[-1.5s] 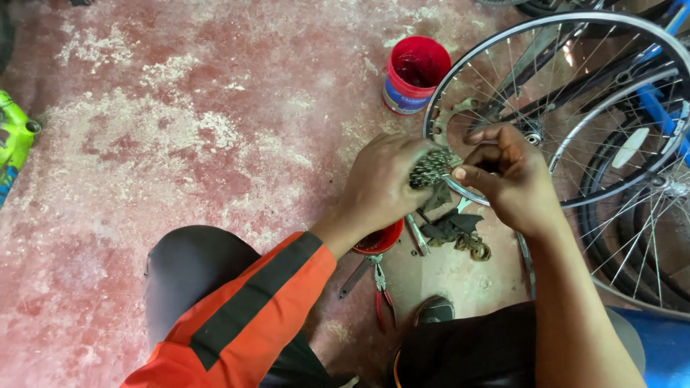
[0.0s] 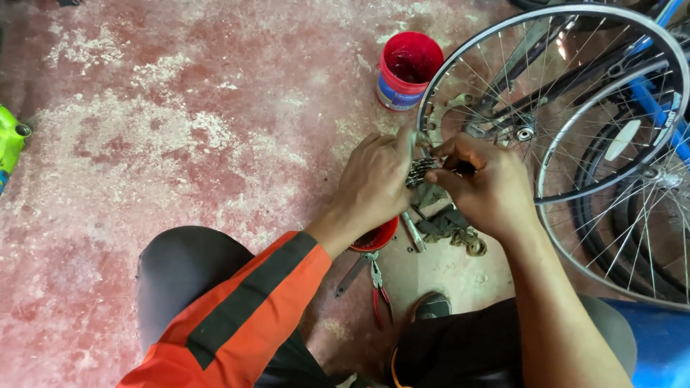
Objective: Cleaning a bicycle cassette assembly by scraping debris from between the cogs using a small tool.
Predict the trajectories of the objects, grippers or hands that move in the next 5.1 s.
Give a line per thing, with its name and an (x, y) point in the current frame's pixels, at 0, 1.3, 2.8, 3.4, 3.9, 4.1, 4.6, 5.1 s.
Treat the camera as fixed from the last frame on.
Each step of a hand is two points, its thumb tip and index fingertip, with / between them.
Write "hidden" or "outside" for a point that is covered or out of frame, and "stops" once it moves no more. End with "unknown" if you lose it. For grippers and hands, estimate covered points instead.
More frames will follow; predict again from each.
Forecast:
metal bicycle cassette: (422, 170) (419, 170) (413, 166) (402, 154) (408, 161) (410, 161) stops
left hand: (418, 194)/(413, 141) (415, 190)/(416, 137) (404, 186)/(406, 137) (414, 184)/(388, 133) (415, 178)/(401, 132) (413, 180)/(406, 131) (427, 174)/(429, 150) (416, 177)/(418, 144)
right hand: (434, 178)/(436, 157) (435, 174)/(438, 156) (441, 171)/(448, 155) (439, 160)/(443, 154) (441, 159)/(446, 159) (435, 158)/(445, 161) (455, 156)/(466, 162) (449, 156)/(458, 160)

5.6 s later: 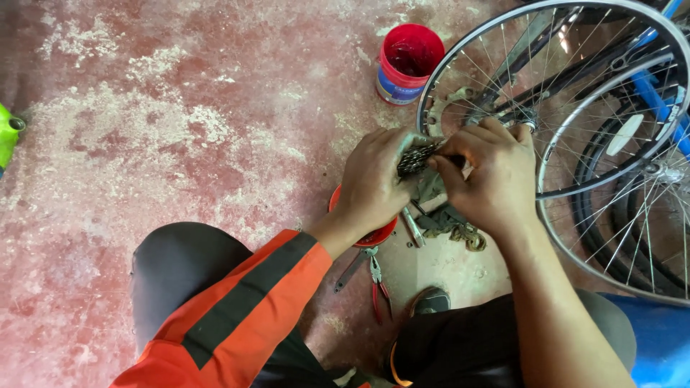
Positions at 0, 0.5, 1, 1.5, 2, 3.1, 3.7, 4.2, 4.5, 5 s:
metal bicycle cassette: (417, 158) (419, 157) (410, 151) (421, 159) (418, 156) (405, 146) (397, 131) (404, 139) stops
thin metal scraping pick: (433, 154) (439, 152) (445, 149) (443, 154) (440, 153) (431, 153) (420, 145) (419, 148) (424, 145) (425, 144)
left hand: (421, 175)/(425, 139) (425, 176)/(428, 144) (431, 159)/(415, 137) (442, 169)/(423, 144) (439, 165)/(420, 144) (390, 128)/(387, 131) (390, 109)/(376, 122) (399, 117)/(378, 128) (405, 127)/(382, 124) (413, 132)/(385, 124)
right hand: (434, 160)/(443, 161) (431, 165)/(444, 163) (458, 154)/(459, 155) (434, 160)/(452, 164) (431, 157)/(452, 165) (450, 154)/(450, 169) (437, 145)/(425, 154) (421, 152)/(418, 156) (433, 150)/(422, 160) (430, 150)/(425, 157)

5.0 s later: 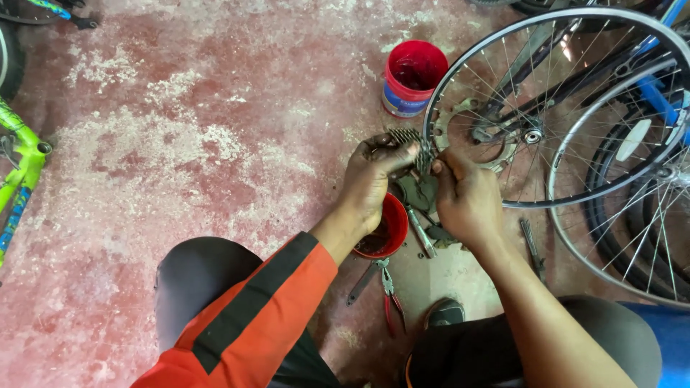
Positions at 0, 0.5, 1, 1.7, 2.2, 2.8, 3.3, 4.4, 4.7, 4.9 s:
metal bicycle cassette: (414, 149) (417, 152) (419, 149) (416, 149) (401, 143) (406, 145) (410, 147) (403, 143) (408, 142) (401, 138)
left hand: (420, 147)/(393, 139) (409, 132)/(397, 138) (416, 151)/(394, 142) (415, 132)/(396, 133) (376, 124)/(371, 142) (406, 136)/(383, 137) (409, 143)/(385, 140) (393, 127)/(378, 133) (427, 167)/(393, 143) (390, 124)/(380, 129)

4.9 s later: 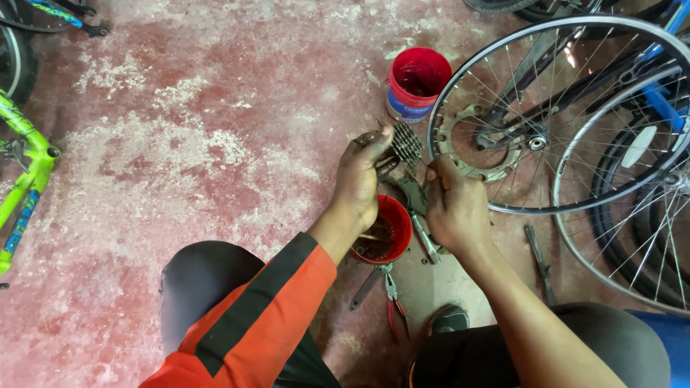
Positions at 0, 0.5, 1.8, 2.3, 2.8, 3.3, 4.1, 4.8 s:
left hand: (394, 130)/(383, 134) (394, 128)/(383, 137) (422, 161)/(384, 147) (426, 167)/(389, 148) (425, 181)/(387, 150) (427, 169)/(391, 152) (379, 129)/(384, 144) (393, 126)/(375, 137)

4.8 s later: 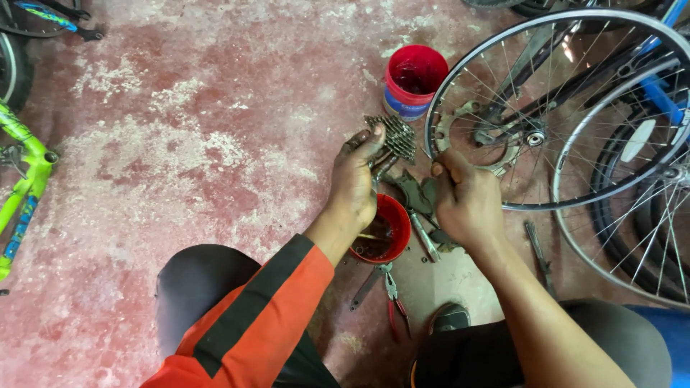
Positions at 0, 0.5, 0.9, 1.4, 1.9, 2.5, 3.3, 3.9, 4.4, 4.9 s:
metal bicycle cassette: (395, 138) (401, 139) (406, 141) (407, 140) (407, 140) (400, 134) (404, 134) (408, 143) (406, 135) (410, 139)
left hand: (386, 125)/(370, 137) (382, 123)/(376, 135) (421, 155)/(384, 139) (419, 161)/(380, 143) (423, 166)/(383, 142) (424, 156)/(382, 136) (422, 149)/(383, 138) (404, 137)/(376, 141) (416, 148)/(382, 137) (414, 147)/(384, 145)

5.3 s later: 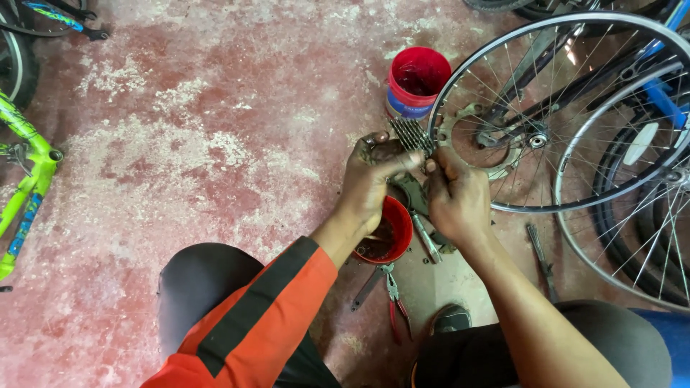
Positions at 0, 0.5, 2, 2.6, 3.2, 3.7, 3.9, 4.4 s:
metal bicycle cassette: (412, 136) (409, 138) (403, 137) (400, 129) stops
left hand: (424, 157)/(389, 142) (436, 167)/(394, 142) (406, 137)/(375, 132) (404, 136)/(382, 121) (419, 152)/(381, 131) (388, 125)/(371, 127) (407, 143)/(377, 133) (385, 124)/(373, 127)

